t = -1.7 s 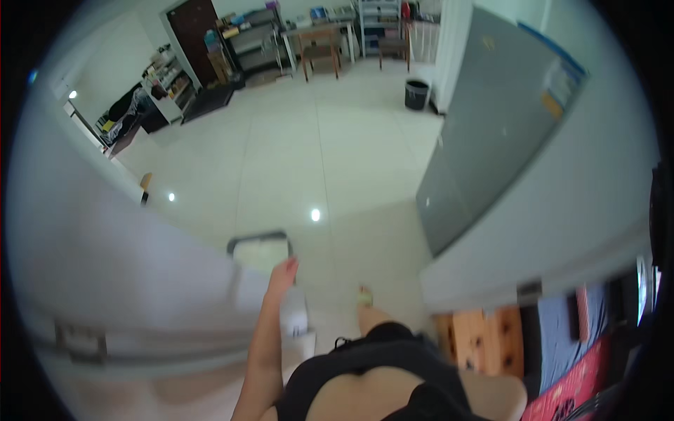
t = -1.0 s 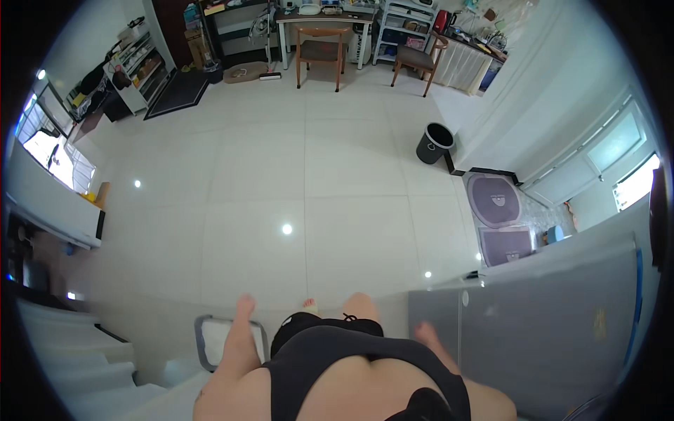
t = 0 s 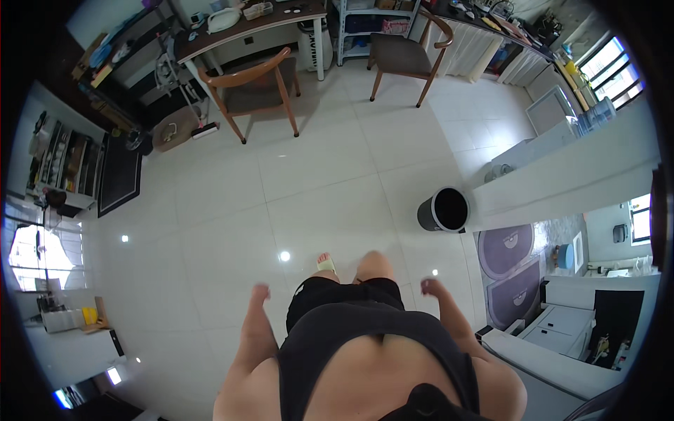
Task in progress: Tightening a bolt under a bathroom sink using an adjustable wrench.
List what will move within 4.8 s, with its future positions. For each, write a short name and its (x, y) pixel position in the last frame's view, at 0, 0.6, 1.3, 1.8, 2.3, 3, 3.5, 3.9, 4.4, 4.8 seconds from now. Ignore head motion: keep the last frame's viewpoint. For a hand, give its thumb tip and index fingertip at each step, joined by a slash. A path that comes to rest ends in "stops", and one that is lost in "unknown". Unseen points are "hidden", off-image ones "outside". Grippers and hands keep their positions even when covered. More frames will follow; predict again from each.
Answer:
silver adjustable wrench: hidden hidden hidden hidden hidden (381, 41) (353, 63) (297, 106) (297, 326) outside
left hand: (271, 294)/(269, 295) (299, 190)/(296, 196) (320, 83)/(321, 86) (345, 124)/(347, 131) (348, 98)/(350, 105) (350, 97)/(351, 105) (353, 79)/(333, 72) (323, 109)/(321, 121) (304, 297)/(315, 296) (336, 416)/(345, 412)
right hand: (422, 292)/(423, 291) (432, 160)/(432, 164) (379, 66)/(382, 69) (366, 45)/(368, 45) (369, 48)/(373, 46) (387, 42)/(386, 43) (370, 50)/(369, 54) (261, 87)/(270, 96) (286, 341)/(286, 346) outside

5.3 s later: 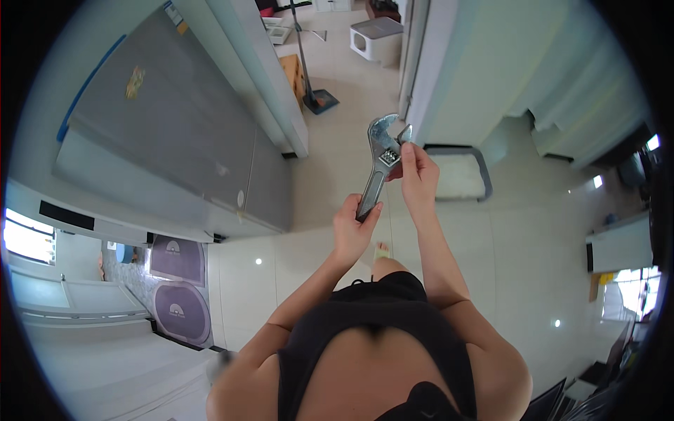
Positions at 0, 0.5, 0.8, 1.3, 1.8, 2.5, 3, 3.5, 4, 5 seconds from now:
silver adjustable wrench: (378, 175) (356, 42) (361, 15) outside outside outside outside outside outside outside
left hand: (377, 206)/(365, 208) (358, 60)/(351, 63) (359, 25)/(353, 27) outside outside outside outside outside outside outside
right hand: (390, 152)/(393, 141) (359, 27)/(361, 27) (364, 5)/(368, 6) outside outside outside outside outside outside outside

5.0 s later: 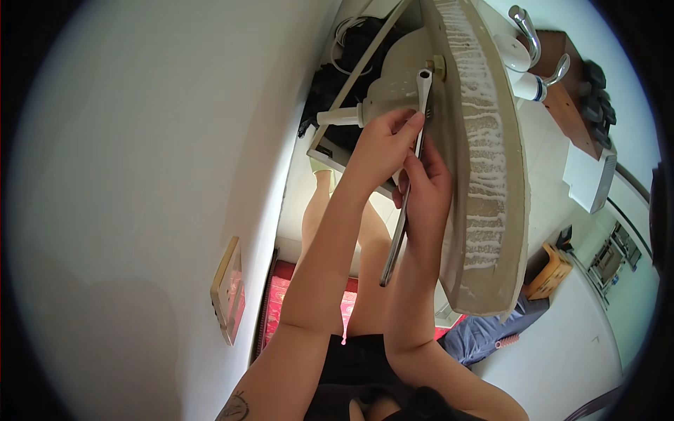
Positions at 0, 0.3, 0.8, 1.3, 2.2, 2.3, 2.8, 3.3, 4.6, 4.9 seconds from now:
silver adjustable wrench: (413, 168) (410, 164) (419, 162) (429, 155) (442, 151) (446, 149) (446, 150) (436, 129) hidden hidden
left hand: (418, 114)/(416, 124) (423, 90)/(424, 117) (445, 107)/(439, 125) (428, 239)/(420, 191) (443, 209)/(431, 178) (447, 207)/(434, 177) (451, 195)/(445, 198) (448, 155)/(447, 178) (321, 172)/(322, 155) (305, 148)/(308, 138)
right hand: (405, 149)/(405, 131) (407, 140)/(410, 120) (431, 133)/(430, 107) (443, 131)/(430, 113) (459, 289)/(503, 238) (460, 286)/(502, 236) (455, 288)/(488, 246) (572, 183)/(583, 149) (519, 40)/(512, 28) (543, 275)/(574, 222)

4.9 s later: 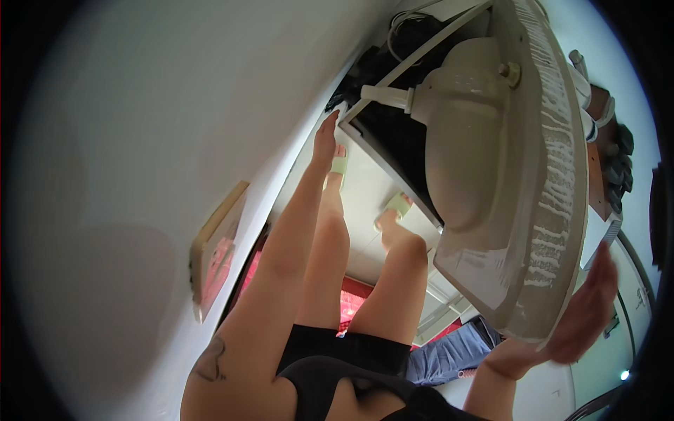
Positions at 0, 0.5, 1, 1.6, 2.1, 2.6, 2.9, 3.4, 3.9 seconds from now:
silver adjustable wrench: hidden hidden hidden (361, 66) (385, 86) hidden hidden (504, 201) (487, 172)
left hand: (329, 121)/(334, 112) (340, 122)/(350, 114) (354, 124)/(360, 119) (354, 81)/(351, 75) (392, 144)/(377, 134) unknown
right hand: (576, 302)/(610, 255) (488, 304)/(572, 328) (520, 286)/(575, 295) (478, 237)/(522, 244) (531, 357)/(577, 340) outside unknown

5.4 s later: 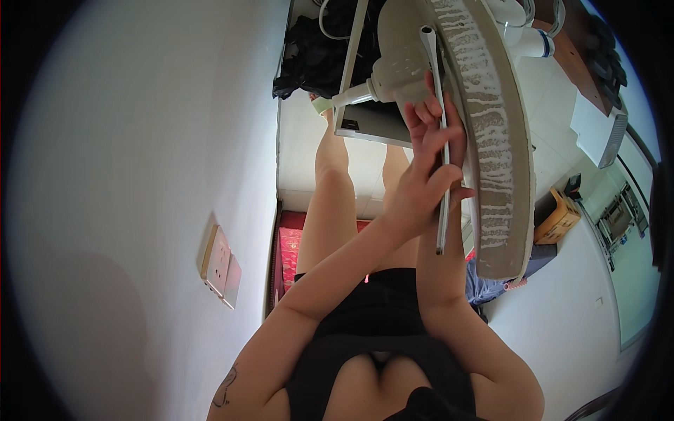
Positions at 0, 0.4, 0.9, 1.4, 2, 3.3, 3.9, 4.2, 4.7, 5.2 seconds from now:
silver adjustable wrench: (444, 135) (448, 135) (435, 136) (442, 139) (443, 139) (439, 137) (435, 139) stops
left hand: (473, 200)/(458, 177) (455, 164)/(432, 130) (449, 77)/(433, 90) (448, 73)/(427, 86) (440, 86)/(430, 86) (446, 83)/(435, 88) (440, 71)/(418, 79) (441, 71)/(416, 75) (437, 73)/(415, 79) (433, 76)/(417, 76)
right hand: (452, 97)/(427, 77) (454, 97)/(431, 77) (445, 96)/(426, 95) (448, 94)/(433, 85) (447, 95)/(431, 84) (445, 98)/(425, 89) (443, 98)/(426, 82) (440, 95)/(425, 76) (443, 100)/(433, 106) (436, 108)/(429, 108)

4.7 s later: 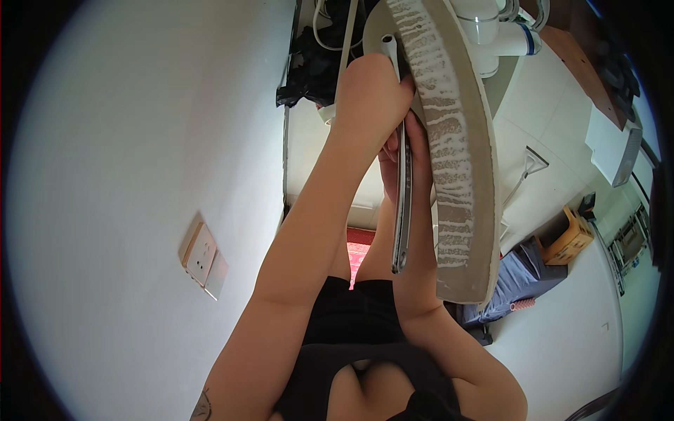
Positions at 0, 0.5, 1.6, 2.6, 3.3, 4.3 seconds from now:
silver adjustable wrench: (403, 151) (404, 151) (407, 151) (424, 152) (425, 147) (426, 137)
left hand: (408, 81)/(387, 89) (404, 85)/(390, 85) (417, 92)/(393, 89) (440, 249)/(416, 169) (455, 274)/(448, 229) (441, 279)/(449, 236)
right hand: (409, 109)/(394, 116) (412, 118)/(401, 118) (418, 118)/(401, 105) (537, 103)/(516, 75) (458, 183)/(418, 172) outside

